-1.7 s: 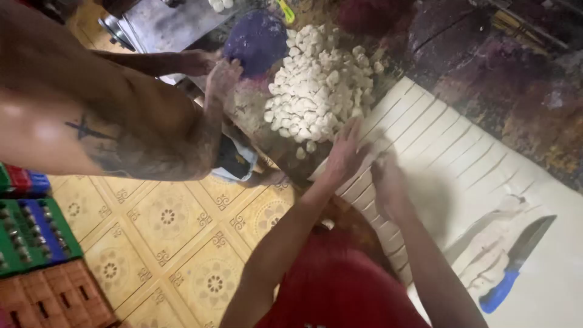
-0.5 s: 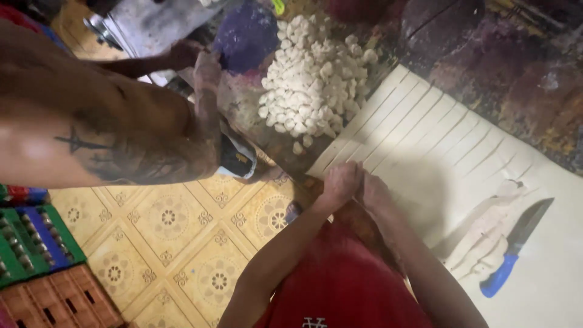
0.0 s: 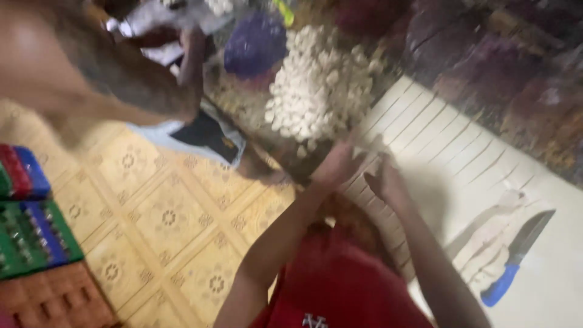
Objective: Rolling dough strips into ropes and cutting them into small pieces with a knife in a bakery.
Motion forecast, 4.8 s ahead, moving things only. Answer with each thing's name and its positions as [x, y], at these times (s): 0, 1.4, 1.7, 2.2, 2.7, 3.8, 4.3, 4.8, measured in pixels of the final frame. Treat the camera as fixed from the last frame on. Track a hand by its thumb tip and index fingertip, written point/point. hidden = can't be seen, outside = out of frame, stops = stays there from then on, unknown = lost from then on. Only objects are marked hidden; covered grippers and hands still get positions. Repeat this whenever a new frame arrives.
short dough strip: hidden [353, 195] [373, 183] [348, 194] [364, 178] [364, 202] [357, 203] hidden
left hand: [374, 153]/[363, 134] [363, 155]/[357, 164] [369, 176]/[361, 168] [359, 152]/[355, 155] [369, 198]/[366, 186] [364, 195]/[357, 196] [337, 199]/[345, 194] [485, 254]/[476, 258]
right hand: [366, 175]/[381, 154] [358, 200]/[351, 209] [381, 164]/[374, 176] [351, 192]/[346, 199] [365, 198]/[365, 185] [364, 205]/[363, 201] [356, 197]/[366, 199] [518, 268]/[519, 263]

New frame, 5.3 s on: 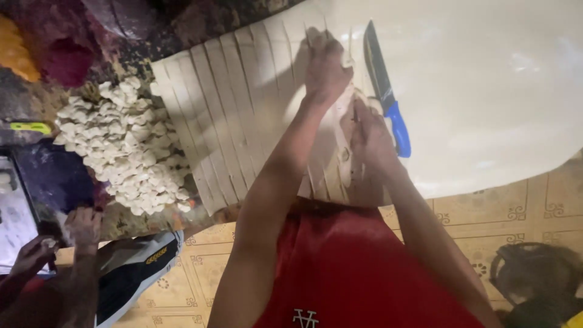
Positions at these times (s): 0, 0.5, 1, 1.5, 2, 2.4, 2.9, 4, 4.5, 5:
long dough strip: [344, 105] [270, 182] [257, 200] [286, 185] [249, 179] [264, 164] [243, 178] [256, 173] [254, 173] [264, 166]
left hand: [346, 66]/[337, 50] [204, 220]/[202, 209] [228, 221]/[215, 208] [216, 219]/[212, 212] [210, 213]/[210, 215] [192, 210]/[204, 216] [188, 212]/[189, 204] [193, 209]/[207, 213] [165, 195]/[165, 190] [211, 196]/[222, 199]
right hand: [358, 127]/[357, 98] [317, 167]/[322, 139] [265, 209]/[271, 189] [312, 198]/[302, 184] [228, 215]/[207, 192] [215, 226]/[223, 216] [159, 242]/[180, 237] [198, 232]/[196, 220] [199, 234]/[205, 230] [203, 229]/[211, 221]

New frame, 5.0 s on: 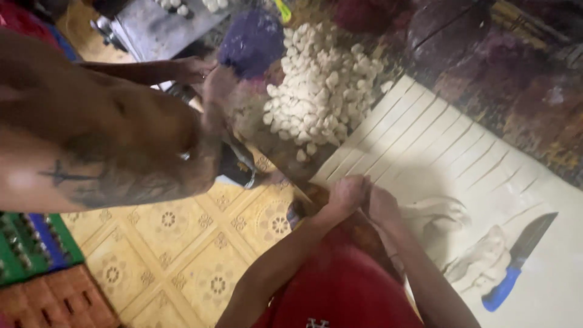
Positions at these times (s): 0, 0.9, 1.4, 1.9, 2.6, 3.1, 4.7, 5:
long dough strip: [428, 210] [429, 213] [429, 216] [424, 206] [424, 217] [423, 206] [414, 218] [409, 223]
left hand: [365, 181]/[363, 190] [363, 175]/[357, 183] [363, 173]/[358, 162] [354, 153]/[349, 149] [357, 154]/[351, 160] [362, 184]/[359, 189] [348, 163]/[344, 165] [363, 178]/[359, 169]
right hand: [361, 195]/[364, 197] [365, 192]/[362, 196] [369, 178]/[371, 171] [350, 198]/[344, 187] [344, 197]/[352, 202] [360, 192]/[358, 192] [350, 203]/[355, 206] [362, 172]/[358, 174]

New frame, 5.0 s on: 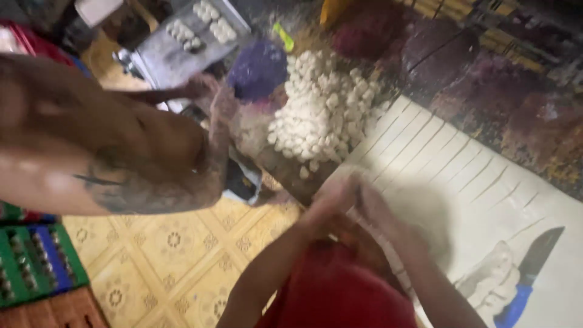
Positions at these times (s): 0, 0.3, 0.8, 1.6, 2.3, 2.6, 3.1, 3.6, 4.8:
long dough strip: [408, 232] [396, 225] [394, 226] [405, 226] [367, 220] [357, 200] [358, 174] [356, 200] [371, 175]
left hand: [362, 189]/[357, 180] [359, 186]/[351, 196] [349, 189]/[345, 174] [361, 197]/[360, 195] [362, 179]/[361, 179] [358, 189]/[350, 194] [362, 170]/[354, 153] [356, 179]/[350, 188] [354, 161]/[343, 141]
right hand: [360, 183]/[356, 185] [354, 209]/[356, 204] [352, 192]/[348, 197] [350, 208]/[355, 187] [357, 172]/[356, 177] [348, 206]/[349, 207] [358, 182]/[365, 177] [356, 207]/[359, 206] [348, 209]/[347, 204]

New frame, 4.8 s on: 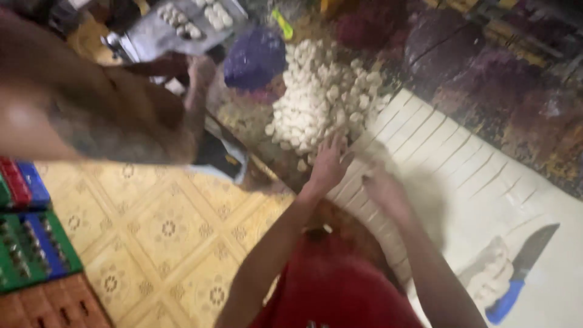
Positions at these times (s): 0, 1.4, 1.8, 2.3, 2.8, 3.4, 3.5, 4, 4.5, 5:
long dough strip: [372, 173] [357, 207] [360, 200] [351, 207] [360, 202] hidden hidden hidden hidden hidden
thick dough strip: [486, 269] [486, 269] [486, 269] [486, 269] [486, 269] [486, 269] [486, 269] [486, 269] [483, 265] [458, 276]
left hand: [354, 159]/[343, 137] [357, 183]/[351, 187] [359, 193]/[361, 185] [355, 169]/[345, 176] [355, 195]/[353, 194] [341, 149]/[328, 128] [352, 187]/[345, 175] [369, 165]/[371, 153] [521, 253]/[518, 238] [434, 286]/[434, 277]
right hand: [348, 208]/[346, 203] [355, 214]/[361, 216] [370, 197]/[361, 200] [353, 212]/[356, 210] [359, 205]/[357, 191] [340, 189]/[348, 181] [355, 188]/[361, 182] [436, 237]/[436, 238] [528, 291]/[528, 280] [494, 274]/[500, 264]

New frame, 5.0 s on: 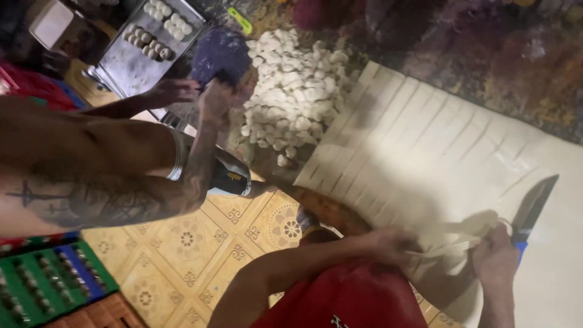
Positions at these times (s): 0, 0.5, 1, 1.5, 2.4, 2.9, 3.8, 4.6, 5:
blue-handled knife: [526, 228] [526, 228] [526, 228] [528, 230] [503, 247] [468, 218] [443, 221] stops
thick dough strip: [451, 246] [387, 206] [379, 206] [385, 217] [391, 217] [380, 212] [382, 193] [373, 200] [369, 203]
left hand: [414, 263]/[417, 253] [348, 181]/[345, 172] [434, 236]/[444, 229] [454, 258]/[466, 246] [397, 217]/[412, 190] [351, 196]/[356, 187] [309, 185]/[310, 187] [295, 155]/[285, 131] [306, 177]/[308, 193]
right hand: [483, 241]/[489, 228] [383, 220]/[387, 223] [453, 242]/[459, 230] [507, 270]/[533, 263] [471, 275]/[500, 273] [414, 247]/[415, 233] [307, 208]/[311, 190] [282, 190]/[287, 187] [309, 210]/[309, 188]

